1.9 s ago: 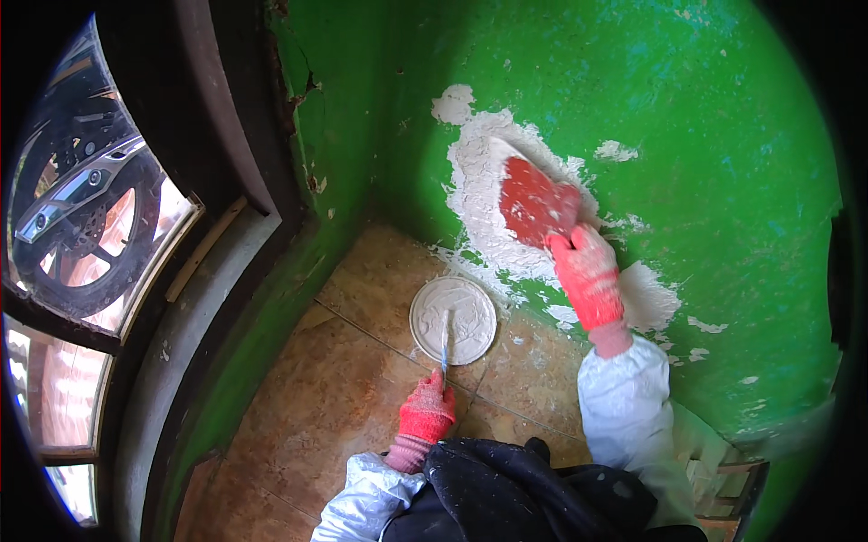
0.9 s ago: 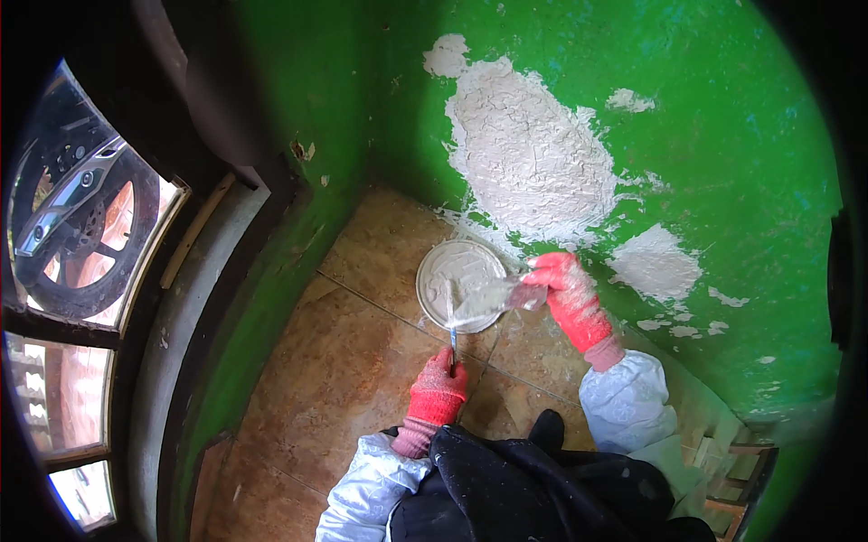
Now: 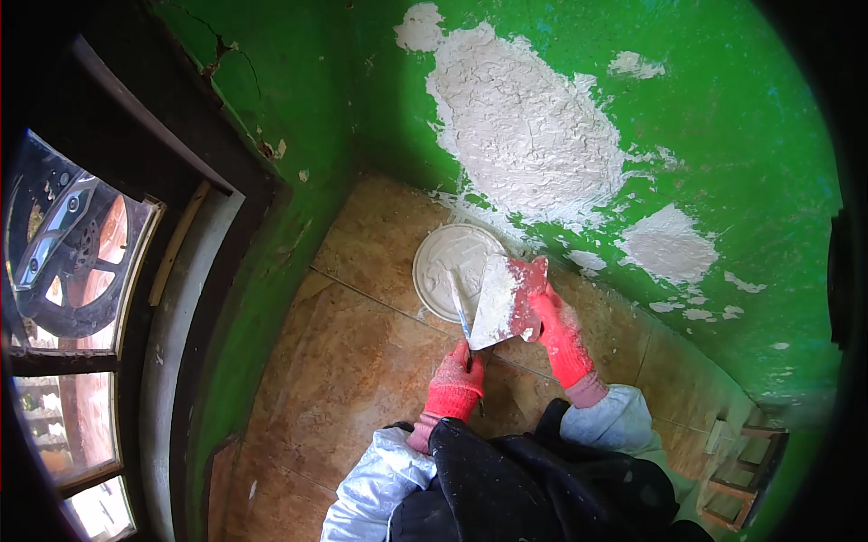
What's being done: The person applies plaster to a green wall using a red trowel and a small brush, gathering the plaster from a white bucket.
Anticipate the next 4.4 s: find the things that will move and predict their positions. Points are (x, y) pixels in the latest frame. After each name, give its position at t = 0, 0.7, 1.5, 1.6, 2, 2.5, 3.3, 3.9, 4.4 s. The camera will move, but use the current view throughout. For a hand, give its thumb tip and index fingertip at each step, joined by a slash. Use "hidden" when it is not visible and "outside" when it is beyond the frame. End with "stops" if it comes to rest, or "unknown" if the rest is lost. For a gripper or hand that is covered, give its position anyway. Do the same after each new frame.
red plastering trowel: (509, 299) (501, 263) (519, 249) (518, 252) (497, 236) (505, 244) (458, 222) (425, 220) (427, 231)
small thin brush with blue band: (462, 312) (455, 311) (447, 309) (445, 310) (439, 312) (437, 305) (425, 295) (416, 295) (417, 293)
left hand: (479, 360)/(469, 347) (441, 319)/(426, 313) (425, 305)/(413, 292) (424, 304)/(412, 287) (418, 302)/(409, 282) (417, 296)/(409, 275) (408, 279)/(411, 259) (405, 271)/(410, 261) (410, 267)/(418, 252)
right hand: (533, 298)/(533, 272) (527, 258)/(530, 235) (544, 249)/(540, 218) (543, 255)/(533, 222) (527, 253)/(507, 222) (530, 265)/(518, 229) (497, 237)/(479, 216) (452, 224)/(454, 221) (465, 238)/(440, 221)

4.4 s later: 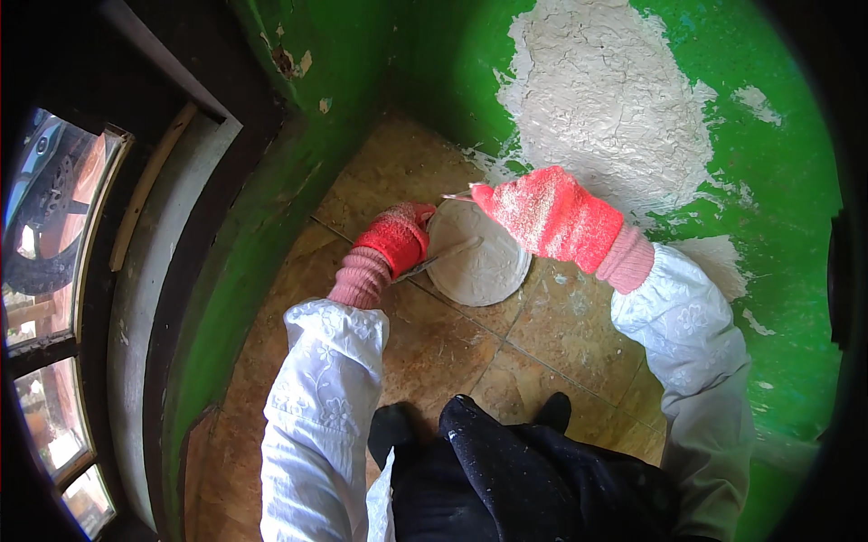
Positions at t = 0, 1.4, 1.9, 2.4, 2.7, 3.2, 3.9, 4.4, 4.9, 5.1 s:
red plastering trowel: (462, 196) (559, 265) (554, 265) (552, 267) (543, 300) (519, 294) (506, 306) (498, 291) (496, 288) (504, 269)
small thin brush with blue band: (430, 262) (431, 263) (439, 267) (444, 279) (448, 284) (457, 296) (481, 317) (481, 313) (473, 308) (473, 304)
left hand: (427, 231)/(437, 214) (422, 229)/(417, 226) (424, 239)/(418, 231) (425, 253)/(416, 246) (428, 262)/(418, 252) (458, 335)/(440, 329) (486, 322)/(493, 333) (482, 319)/(493, 327) (466, 315)/(481, 322) (463, 316)/(479, 322)
right hand: (506, 213)/(479, 187) (579, 250)/(576, 225) (570, 254)/(575, 228) (566, 261)/(573, 232) (560, 301)/(570, 266) (554, 317)/(563, 292) (534, 336)/(525, 313) (535, 329)/(525, 307) (529, 325)/(521, 302) (534, 306)/(528, 285)

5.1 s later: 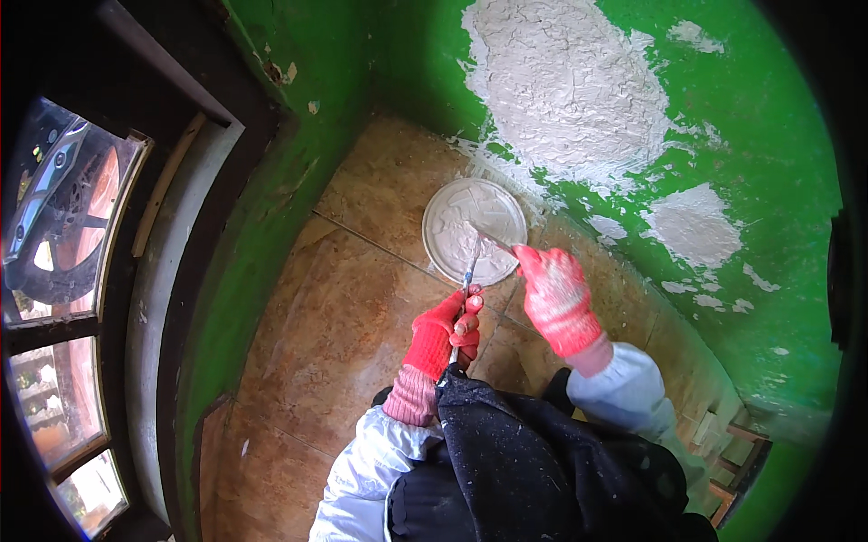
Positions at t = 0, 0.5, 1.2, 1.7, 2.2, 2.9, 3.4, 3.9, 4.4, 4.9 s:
red plastering trowel: (495, 243) (479, 253) (482, 268) (489, 248) (490, 289) (644, 132) (689, 134) (658, 154) (636, 155) (639, 150)
small thin brush with blue band: (468, 278) (464, 282) (465, 299) (476, 289) (459, 306) (478, 278) (471, 275) (466, 276) (474, 274) (480, 272)
left hand: (459, 289)/(475, 294) (455, 298)/(466, 298) (460, 291)/(471, 302) (475, 302)/(477, 317) (469, 303)/(470, 314) (473, 316)/(470, 326) (467, 309)/(466, 320) (465, 310)/(465, 321) (470, 308)/(470, 317) (473, 306)/(473, 317)
right hand: (527, 276)/(519, 256) (507, 288)/(498, 267) (504, 298)/(494, 273) (511, 274)/(503, 258) (512, 321)/(496, 297) (673, 179)/(681, 156) (703, 182)/(709, 170) (680, 188)/(684, 179) (663, 189)/(668, 181) (672, 188)/(673, 167)

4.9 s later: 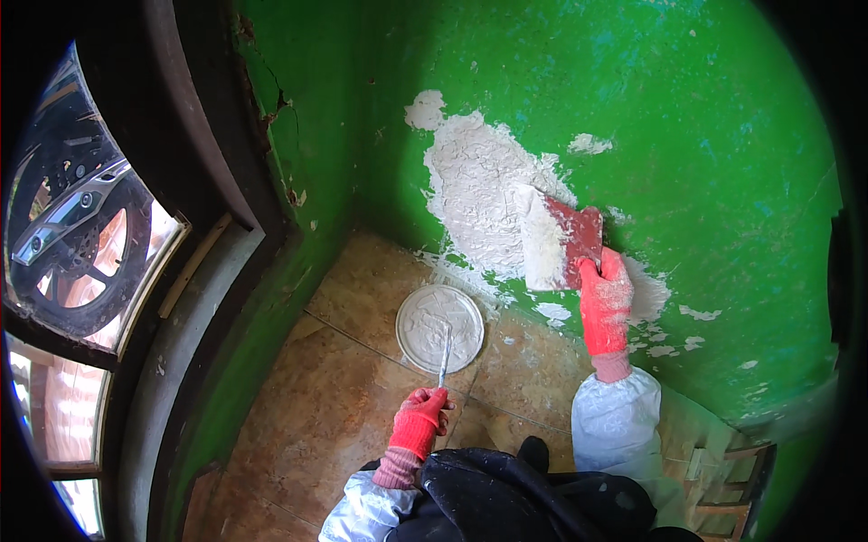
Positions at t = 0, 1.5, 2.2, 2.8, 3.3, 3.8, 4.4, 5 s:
red plastering trowel: (560, 243) (532, 143) (544, 146) (567, 161) (490, 281) (487, 345) (500, 344) (465, 318)
small thin brush with blue band: (445, 360) (447, 350) (449, 351) (444, 352) (422, 364) (418, 367) (422, 363) (390, 322)
left hand: (441, 388)/(442, 398) (445, 380)/(448, 388) (447, 381)/(450, 389) (443, 383)/(446, 391) (428, 395)/(429, 396) (429, 396)/(421, 390) (432, 400)/(419, 392) (415, 359)/(398, 345)
right hand: (589, 265)/(590, 248) (561, 179)/(555, 178) (576, 183)/(580, 198) (591, 193)/(593, 204) (526, 301)/(522, 294) (515, 349)/(505, 338) (521, 334)/(527, 312) (489, 312)/(493, 294)

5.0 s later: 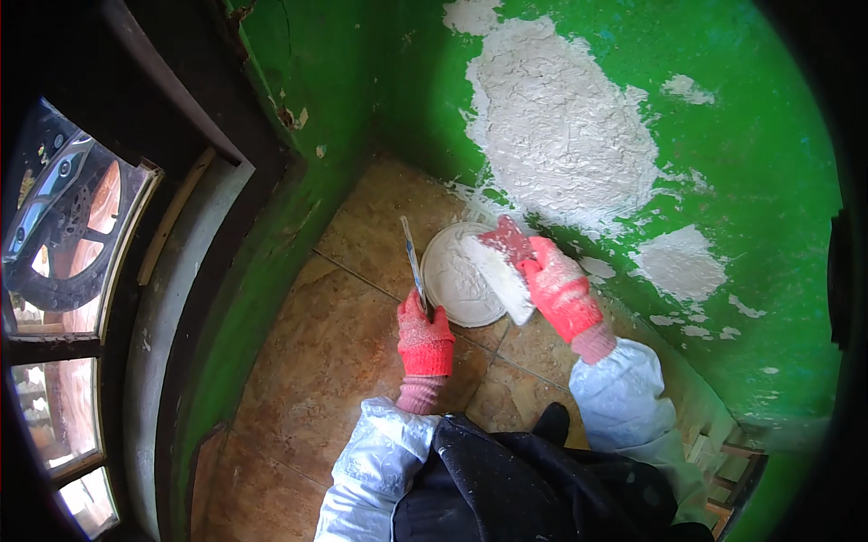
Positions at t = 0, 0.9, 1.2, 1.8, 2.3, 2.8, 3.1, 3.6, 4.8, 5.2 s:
red plastering trowel: (502, 266) (523, 248) (530, 257) (527, 261) (528, 258) (489, 273) (514, 274) (526, 269) (517, 312) (543, 301)
small thin brush with blue band: (414, 263) (425, 250) (426, 246) (421, 241) (428, 236) (422, 237) (427, 237) (429, 237) (420, 245) (411, 247)
left hand: (440, 308)/(422, 289) (436, 303)/(424, 280) (437, 298)/(421, 273) (433, 291)/(419, 269) (433, 286)/(424, 263) (431, 282)/(423, 264) (430, 280)/(420, 263) (431, 282)/(418, 264) (426, 290)/(414, 275) (425, 291)/(413, 277)
right hand: (531, 262)/(537, 241) (551, 245)/(554, 223) (558, 250)/(562, 231) (556, 257)/(561, 237) (551, 251)/(552, 235) (532, 257)/(526, 241) (552, 265)/(553, 250) (552, 264)/(553, 249) (548, 292)/(547, 279) (564, 277)/(562, 266)

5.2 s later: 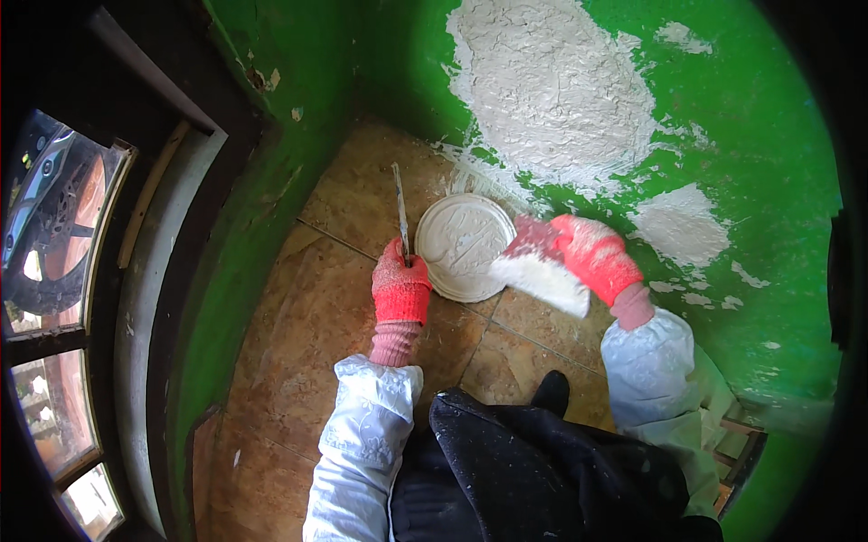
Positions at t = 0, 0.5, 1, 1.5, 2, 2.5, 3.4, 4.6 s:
red plastering trowel: (541, 264) (545, 273) (537, 288) (529, 298) (537, 259) (497, 267) (514, 261) (494, 285)
small thin brush with blue band: (401, 210) (408, 209) (403, 212) (393, 220) (397, 222) (394, 224) (397, 232) (417, 252)
left hand: (417, 255)/(404, 242) (419, 254)/(407, 240) (417, 255)/(405, 243) (412, 263)/(400, 251) (413, 265)/(400, 254) (415, 266)/(401, 254) (421, 274)/(405, 261) (430, 297)/(413, 286)
right hand: (563, 239)/(560, 227) (562, 241)/(562, 233) (557, 258)/(558, 253) (547, 268)/(548, 274) (560, 250)/(561, 238) (538, 251)/(538, 236) (542, 254)/(543, 239) (526, 277)/(522, 263)

